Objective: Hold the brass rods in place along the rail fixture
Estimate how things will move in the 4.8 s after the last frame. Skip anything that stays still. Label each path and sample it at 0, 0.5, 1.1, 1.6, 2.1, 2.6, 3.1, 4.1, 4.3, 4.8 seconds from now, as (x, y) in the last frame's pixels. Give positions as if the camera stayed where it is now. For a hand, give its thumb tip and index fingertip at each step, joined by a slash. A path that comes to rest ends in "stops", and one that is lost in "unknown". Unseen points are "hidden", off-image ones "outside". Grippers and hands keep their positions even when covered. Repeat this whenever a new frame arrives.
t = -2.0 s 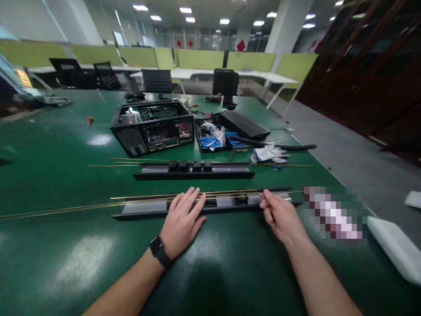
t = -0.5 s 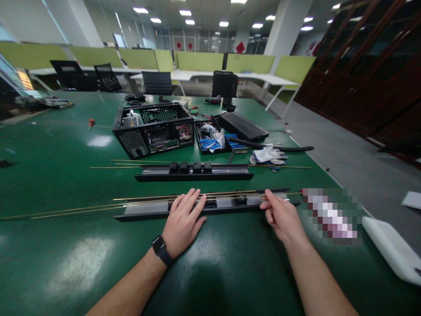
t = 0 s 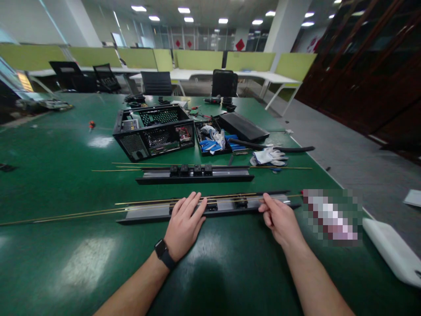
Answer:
long thin brass rod: (166, 205) (167, 205) (178, 202) (181, 202) (187, 201) (193, 201) (200, 200) (213, 199) (215, 199) (218, 199)
right hand: (265, 193)/(262, 201) (264, 192)/(262, 200) (268, 192)/(267, 199) (268, 192)/(266, 200) (276, 191)/(275, 198) (276, 192)/(275, 198) (272, 192)/(272, 201) (281, 191)/(280, 198) (283, 191)/(281, 198) (277, 191)/(275, 199)

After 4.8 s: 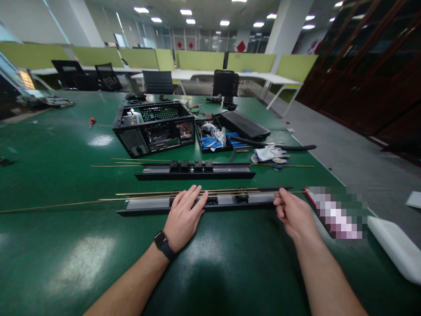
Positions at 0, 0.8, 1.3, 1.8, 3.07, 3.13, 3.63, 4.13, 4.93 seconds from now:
long thin brass rod: (218, 195) (227, 196) (229, 196) (240, 195) (250, 195) (250, 195) (252, 195) (255, 194) (260, 194)
right hand: (279, 187)/(277, 195) (282, 188)/(280, 194) (276, 187)/(274, 196) (290, 186)/(286, 193) (289, 187)/(287, 194) (289, 188)/(286, 194) (282, 188)/(282, 195) unknown

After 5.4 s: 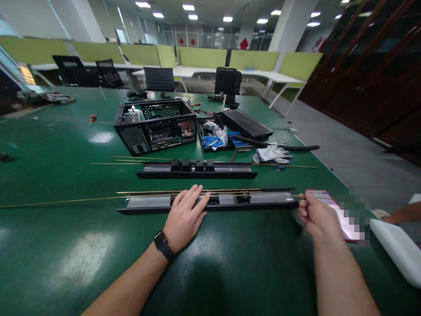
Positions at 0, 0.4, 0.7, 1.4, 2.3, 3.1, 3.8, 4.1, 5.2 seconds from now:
long thin brass rod: (270, 195) (269, 195) (274, 195) (275, 195) (268, 194) (252, 194) (232, 195) (224, 195) (192, 197)
right hand: (304, 189)/(302, 196) (286, 187)/(283, 194) (295, 188)/(294, 195) (294, 187)/(294, 195) (283, 187)/(283, 194) (275, 188)/(277, 196) (275, 190)/(274, 196) (278, 190)/(275, 195) (267, 191)/(263, 197)

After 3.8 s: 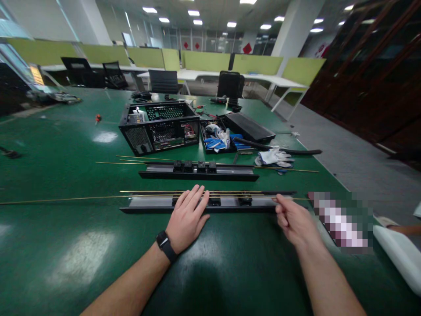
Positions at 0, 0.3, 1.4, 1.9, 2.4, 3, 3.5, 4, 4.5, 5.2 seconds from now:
long thin brass rod: (234, 197) (225, 197) (194, 198) (171, 199) (163, 198) (156, 198) (152, 198) (154, 198) (164, 198) (176, 197)
left hand: (207, 213)/(210, 193) (206, 213)/(211, 193) (209, 214)/(214, 195) (209, 214)/(215, 195) (209, 214)/(215, 196) (209, 214)/(216, 197) stops
right hand: (276, 193)/(275, 199) (280, 193)/(277, 199) (269, 194)/(264, 200) (266, 194)/(262, 201) (269, 193)/(266, 199) (273, 192)/(269, 199) stops

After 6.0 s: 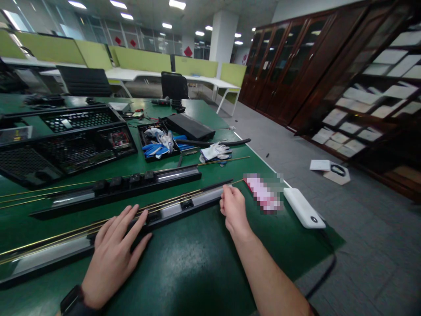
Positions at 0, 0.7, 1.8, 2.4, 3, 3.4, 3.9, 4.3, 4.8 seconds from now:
long thin brass rod: (97, 230) (110, 223) (92, 229) (91, 229) (90, 229) (89, 229) (86, 230) stops
right hand: (225, 183)/(225, 191) (212, 186)/(210, 195) (203, 189)/(201, 198) (200, 190)/(198, 198) (199, 191)/(198, 199) (204, 189)/(201, 198) (198, 191)/(195, 200) stops

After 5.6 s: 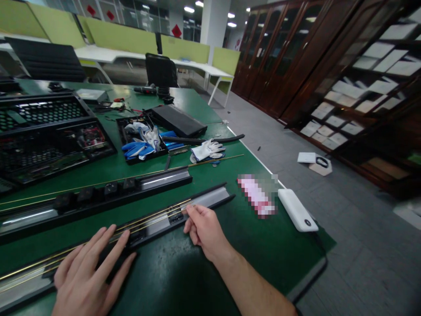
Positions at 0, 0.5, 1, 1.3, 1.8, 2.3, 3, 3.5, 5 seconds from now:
long thin brass rod: (43, 267) (57, 258) (41, 268) (27, 281) outside outside outside outside outside
right hand: (189, 204)/(184, 214) (190, 202)/(186, 215) (189, 203)/(186, 214) (189, 206)/(186, 216) (191, 205)/(187, 213) (192, 204)/(193, 214) (185, 205)/(189, 210) (193, 201)/(196, 203) (189, 205)/(191, 211)

